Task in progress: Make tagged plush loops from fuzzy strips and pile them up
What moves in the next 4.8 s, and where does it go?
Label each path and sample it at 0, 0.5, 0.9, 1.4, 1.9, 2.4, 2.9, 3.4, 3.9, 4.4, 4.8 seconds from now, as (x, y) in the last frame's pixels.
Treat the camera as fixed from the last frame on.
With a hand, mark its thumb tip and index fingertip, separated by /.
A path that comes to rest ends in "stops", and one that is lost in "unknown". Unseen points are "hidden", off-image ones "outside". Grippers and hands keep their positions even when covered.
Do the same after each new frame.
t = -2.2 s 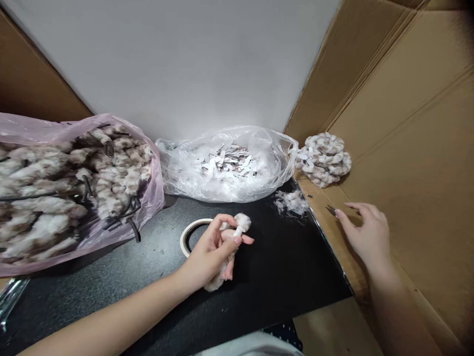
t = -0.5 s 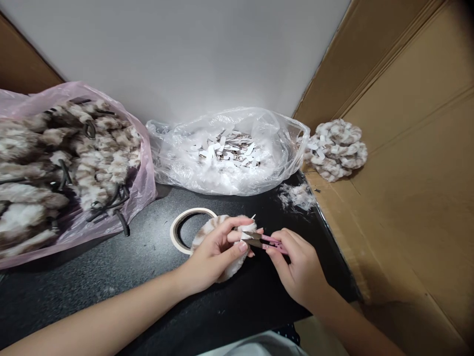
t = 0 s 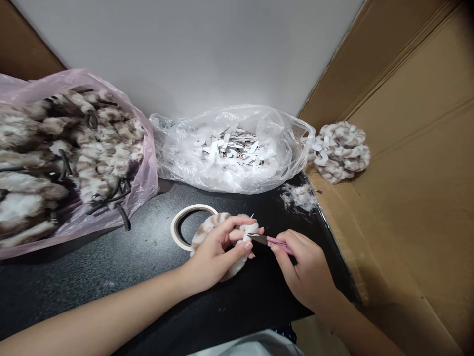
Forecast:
white and brown plush loop with tag: (221, 243) (218, 241) (217, 242) (217, 243) (214, 246) (212, 248) (211, 248) (221, 263) (217, 256) (210, 251) (210, 251)
pink thread snips: (273, 242) (277, 247) (274, 247) (277, 246) (274, 246) (273, 247) (274, 248) (353, 209) (282, 251) (270, 246) (266, 244)
right hand: (275, 242)/(275, 252) (279, 248)/(280, 258) (275, 248)/(278, 260) (278, 246)/(279, 257) (274, 248)/(278, 259) (272, 247)/(275, 259) (276, 249)/(276, 257) (349, 210)/(354, 213) (278, 253)/(283, 259) (262, 245)/(269, 253) (259, 243)/(271, 253)

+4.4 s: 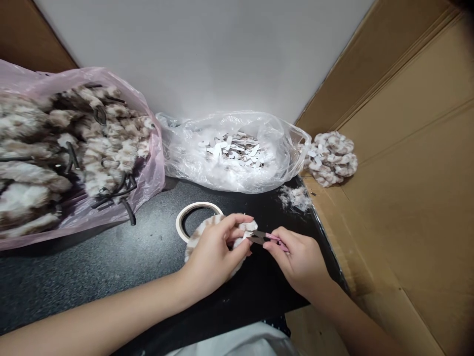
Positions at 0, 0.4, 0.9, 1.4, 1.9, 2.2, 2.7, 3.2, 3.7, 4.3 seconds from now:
white and brown plush loop with tag: (218, 244) (217, 245) (221, 250) (229, 255) (230, 256) (230, 256) (227, 256) (226, 255) (224, 256) (221, 255)
pink thread snips: (272, 240) (268, 239) (281, 237) (303, 222) (316, 198) (324, 193) (324, 190) (318, 194) (324, 190) (321, 192)
right hand: (265, 239)/(271, 247) (263, 237)/(272, 248) (263, 245)/(279, 243) (287, 218)/(282, 219) (307, 198)/(314, 197) (312, 194)/(309, 194) (309, 191)/(311, 199) (309, 193)/(308, 197) (309, 189)/(314, 199) (308, 192)/(310, 193)

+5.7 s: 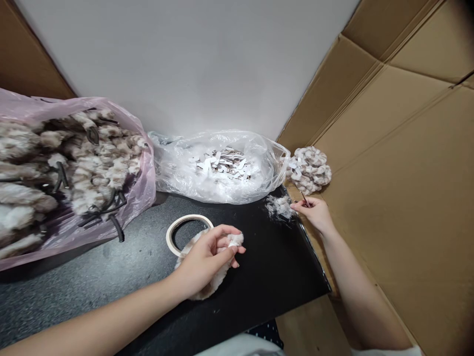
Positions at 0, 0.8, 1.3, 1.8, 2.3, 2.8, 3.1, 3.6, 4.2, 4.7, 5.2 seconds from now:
white and brown plush loop with tag: (209, 264) (207, 256) (210, 254) stops
pink thread snips: (305, 200) (313, 201) (314, 202) (310, 204) (309, 204) (306, 208) (309, 209) (309, 208) (309, 205) (302, 212) (310, 211)
left hand: (243, 244)/(241, 235) (240, 252)/(242, 243) (237, 252)/(238, 242) (238, 252)/(240, 243) (240, 253)/(241, 243) (241, 252)/(243, 244) (239, 253)/(242, 244) (240, 252)/(242, 243) (240, 253)/(242, 244) (237, 252)/(239, 257) (237, 253)/(239, 258)
right hand: (289, 205)/(297, 209) (298, 203)/(299, 205) (295, 205)/(303, 209) (294, 206)/(298, 209) (297, 202)/(291, 202) (296, 204)/(290, 202) (293, 205)/(292, 206) (291, 207)/(300, 212) (299, 205)/(295, 196) (289, 207)/(295, 217) (296, 200)/(304, 217)

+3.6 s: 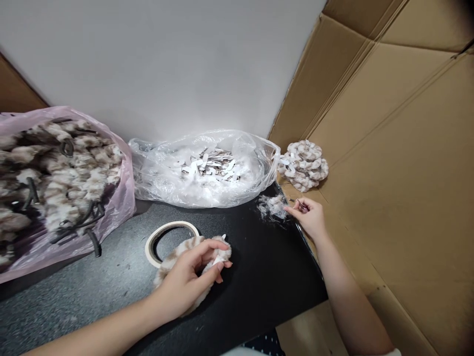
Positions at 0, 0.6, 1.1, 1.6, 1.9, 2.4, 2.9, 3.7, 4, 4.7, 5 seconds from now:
white and brown plush loop with tag: (191, 267) (190, 266) (191, 264) (191, 264) (191, 264) (192, 264) (197, 269) (168, 263) (155, 263) (195, 263) (191, 264)
pink thread snips: (303, 207) (301, 204) (295, 212) (304, 210) (306, 208) (312, 208) (318, 208) (332, 216) stops
left hand: (225, 262)/(228, 250) (224, 262)/(229, 251) (222, 261)/(227, 265) (222, 262)/(227, 266) (223, 261)/(228, 266) (223, 260)/(226, 265) (212, 245)/(198, 250) (181, 238)/(172, 236) (174, 236)/(164, 221) (212, 247)/(217, 226) (211, 245)/(216, 219)
right hand: (284, 207)/(295, 211) (291, 205)/(288, 195) (281, 207)/(289, 217) (289, 199)/(299, 216) (291, 198)/(300, 214) (316, 196)/(312, 203) (313, 202)/(318, 207) (195, 250)/(183, 250) (181, 227)/(171, 216) (221, 244)/(218, 247) (213, 238)/(205, 238)

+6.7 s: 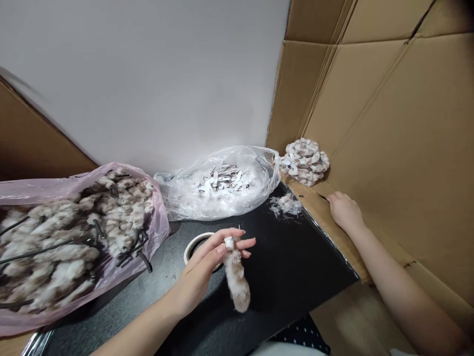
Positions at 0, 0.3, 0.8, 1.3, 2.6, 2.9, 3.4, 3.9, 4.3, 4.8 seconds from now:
white and brown plush loop with tag: (236, 274) (235, 267) (235, 264) (236, 265) (236, 265) (236, 265) (234, 265) (229, 270) (234, 273) (234, 275)
pink thread snips: (332, 201) (326, 192) (251, 243) (251, 244) (246, 247) (245, 245) (285, 214) (332, 198) (252, 242) (248, 245)
left hand: (230, 241)/(241, 233) (235, 248)/(243, 231) (236, 252)/(242, 229) (237, 253)/(242, 229) (238, 254)/(243, 232) (239, 253)/(244, 232) (237, 248)/(242, 231) (236, 244)/(244, 236) (234, 244)/(243, 231) (237, 247)/(245, 234)
right hand: (328, 198)/(325, 201) (328, 193)/(323, 195) (254, 247)/(257, 248) (254, 248)/(258, 249) (248, 249)/(257, 251) (246, 245)/(256, 249) (281, 212)/(282, 214) (329, 198)/(332, 200) (251, 249)/(246, 245) (250, 247)/(246, 246)

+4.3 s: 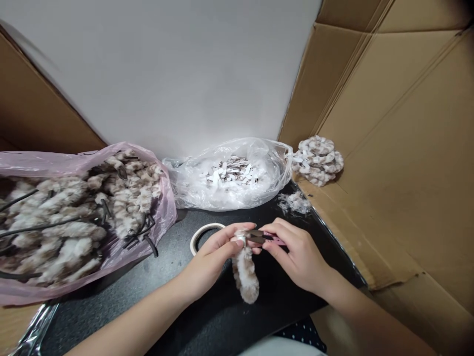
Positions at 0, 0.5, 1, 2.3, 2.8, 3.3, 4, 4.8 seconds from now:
white and brown plush loop with tag: (244, 267) (245, 269) (243, 267) (228, 235) (218, 226) (194, 229) (191, 231) (204, 222)
pink thread snips: (267, 237) (263, 240) (279, 235) (344, 205) (348, 208) (345, 210) (352, 214) (352, 214)
left hand: (247, 237)/(255, 226) (250, 241)/(257, 228) (250, 239)/(256, 229) (228, 230)/(242, 209) (221, 225)/(223, 227) (195, 207)/(209, 191) (174, 200)/(174, 210) (223, 254)/(241, 262)
right hand: (263, 244)/(257, 239) (261, 242)/(257, 241) (270, 240)/(269, 230) (338, 204)/(341, 206) (346, 204)/(346, 207) (336, 190)/(335, 196) (311, 191)/(311, 193) (306, 187)/(305, 189)

